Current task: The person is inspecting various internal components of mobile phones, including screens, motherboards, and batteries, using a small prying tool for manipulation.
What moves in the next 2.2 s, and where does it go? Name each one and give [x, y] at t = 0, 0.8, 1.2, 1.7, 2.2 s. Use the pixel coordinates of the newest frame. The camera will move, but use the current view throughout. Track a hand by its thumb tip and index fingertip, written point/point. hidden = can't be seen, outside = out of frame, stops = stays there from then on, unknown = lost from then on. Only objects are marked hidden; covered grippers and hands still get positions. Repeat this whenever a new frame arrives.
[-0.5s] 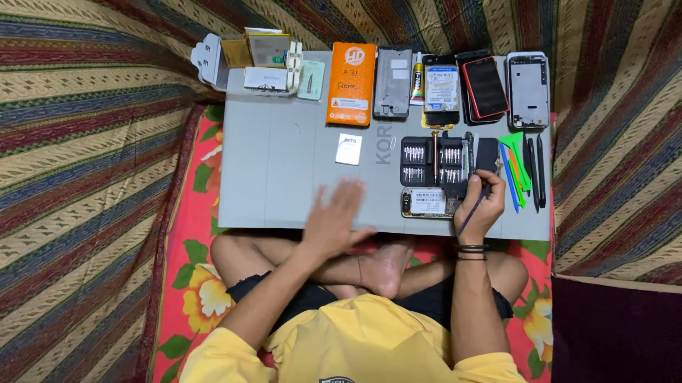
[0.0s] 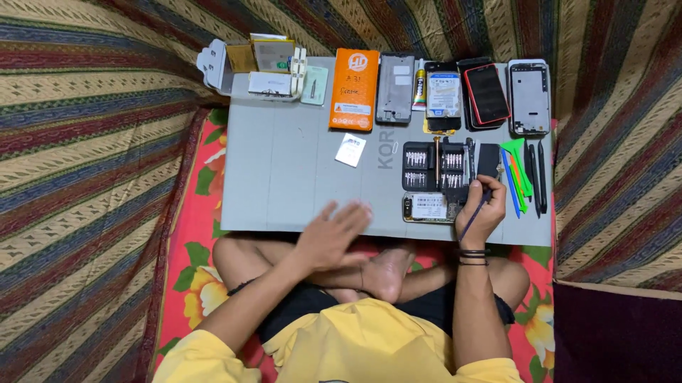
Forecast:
left hand: [369, 264]/[368, 216] [382, 227]/[363, 184] [382, 222]/[359, 181] [391, 238]/[381, 193] [321, 162]/[324, 153]

